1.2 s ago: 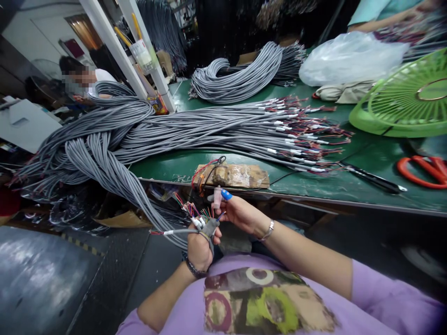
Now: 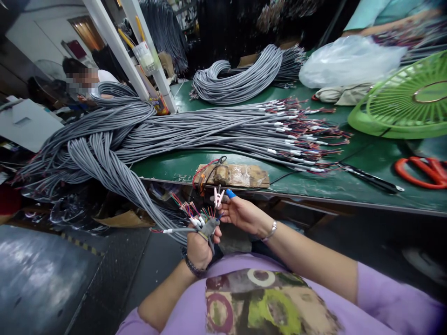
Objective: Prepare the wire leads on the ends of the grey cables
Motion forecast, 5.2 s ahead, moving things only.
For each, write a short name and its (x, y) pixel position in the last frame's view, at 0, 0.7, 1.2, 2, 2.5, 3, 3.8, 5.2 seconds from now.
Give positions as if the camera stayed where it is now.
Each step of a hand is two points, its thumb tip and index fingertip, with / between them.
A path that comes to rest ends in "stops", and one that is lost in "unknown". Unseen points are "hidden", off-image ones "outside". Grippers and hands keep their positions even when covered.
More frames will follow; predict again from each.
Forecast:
right hand: (223, 193)/(218, 203) (220, 185)/(215, 195) (223, 205)/(218, 213) (223, 218)/(225, 219) (216, 221)/(221, 223) (213, 218)/(218, 221) (219, 220)/(225, 223) (226, 201)/(226, 208)

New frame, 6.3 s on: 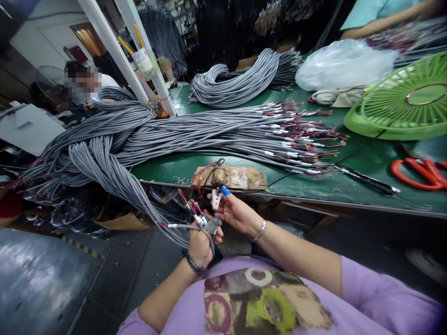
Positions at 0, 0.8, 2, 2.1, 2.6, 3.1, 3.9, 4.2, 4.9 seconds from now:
right hand: (220, 188)/(214, 197) (217, 187)/(212, 196) (218, 187)/(212, 196) (218, 187)/(212, 196) (216, 192)/(214, 199) (219, 189)/(212, 198) (219, 208)/(215, 215) (213, 220)/(217, 225) (220, 200)/(217, 209)

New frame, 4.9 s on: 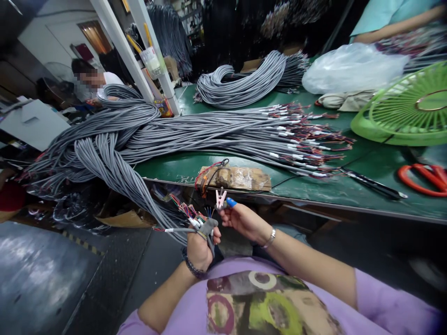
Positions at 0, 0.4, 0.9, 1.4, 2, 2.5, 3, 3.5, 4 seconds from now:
left hand: (212, 219)/(215, 228) (215, 215)/(218, 226) (218, 213)/(219, 220) (217, 219)/(219, 227) (219, 216)/(220, 223) (218, 219)/(220, 229) (218, 222)/(220, 230) (218, 221)/(219, 231) (216, 225)/(217, 233)
right hand: (224, 200)/(221, 208) (223, 188)/(217, 197) (223, 188)/(219, 197) (221, 190)/(216, 197) (222, 190)/(218, 196) (227, 189)/(220, 199) (220, 220)/(223, 221) (221, 223)/(223, 223) (224, 210)/(226, 211)

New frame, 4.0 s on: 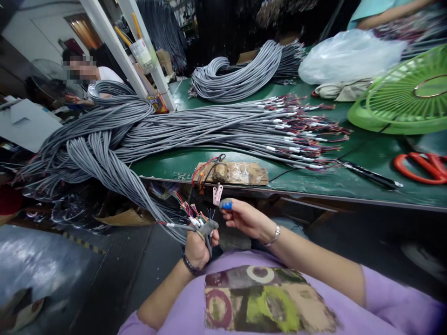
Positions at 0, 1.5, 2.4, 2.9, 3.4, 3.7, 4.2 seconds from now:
left hand: (213, 221)/(215, 229) (217, 221)/(218, 228) (210, 212)/(214, 218) (213, 218)/(217, 225) (208, 219)/(215, 225) (210, 218)/(215, 228) (209, 214)/(212, 224)
right hand: (221, 205)/(223, 206) (214, 217)/(217, 209) (221, 194)/(217, 203) (216, 214)/(217, 215) (216, 214)/(218, 215) (213, 211)/(220, 216) (221, 204)/(223, 213)

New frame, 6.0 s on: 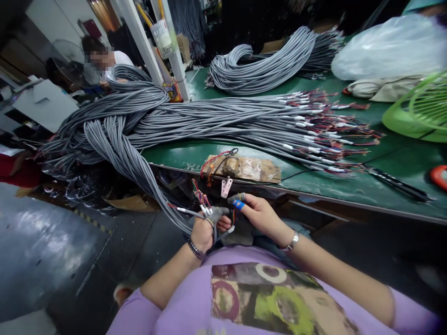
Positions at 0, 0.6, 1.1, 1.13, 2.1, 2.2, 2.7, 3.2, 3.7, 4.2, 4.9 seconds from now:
left hand: (221, 210)/(227, 216) (214, 203)/(217, 215) (224, 214)/(225, 226) (225, 214)/(225, 227) (225, 215)/(223, 224) (228, 216)/(225, 223) (226, 216)/(227, 225) (232, 217)/(229, 225) (219, 208)/(218, 218) (228, 212)/(224, 221) (232, 205)/(226, 214)
right hand: (233, 203)/(230, 205) (227, 243)/(221, 243) (225, 213)/(223, 214) (224, 213)/(223, 213) (224, 211)/(229, 212) (225, 211)/(229, 212) (223, 212)/(229, 214) (226, 208)/(231, 212) (224, 212)/(230, 215) (236, 187)/(230, 195) (229, 175)/(222, 185)

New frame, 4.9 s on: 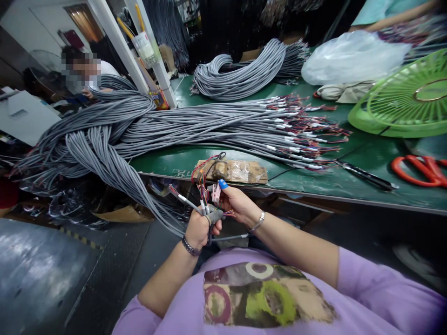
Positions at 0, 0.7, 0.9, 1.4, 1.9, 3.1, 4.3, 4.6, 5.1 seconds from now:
left hand: (223, 210)/(218, 219) (218, 212)/(216, 222) (219, 209)/(216, 219) (221, 208)/(218, 215) (215, 213)/(213, 221) (212, 214)/(213, 224) (222, 223)/(221, 232) (216, 218)/(216, 228) (206, 212)/(207, 220)
right hand: (218, 180)/(212, 190) (219, 184)/(214, 193) (218, 182)/(211, 192) (218, 179)/(212, 188) (217, 184)/(213, 190) (216, 215)/(219, 216) (213, 219)/(220, 222) stops

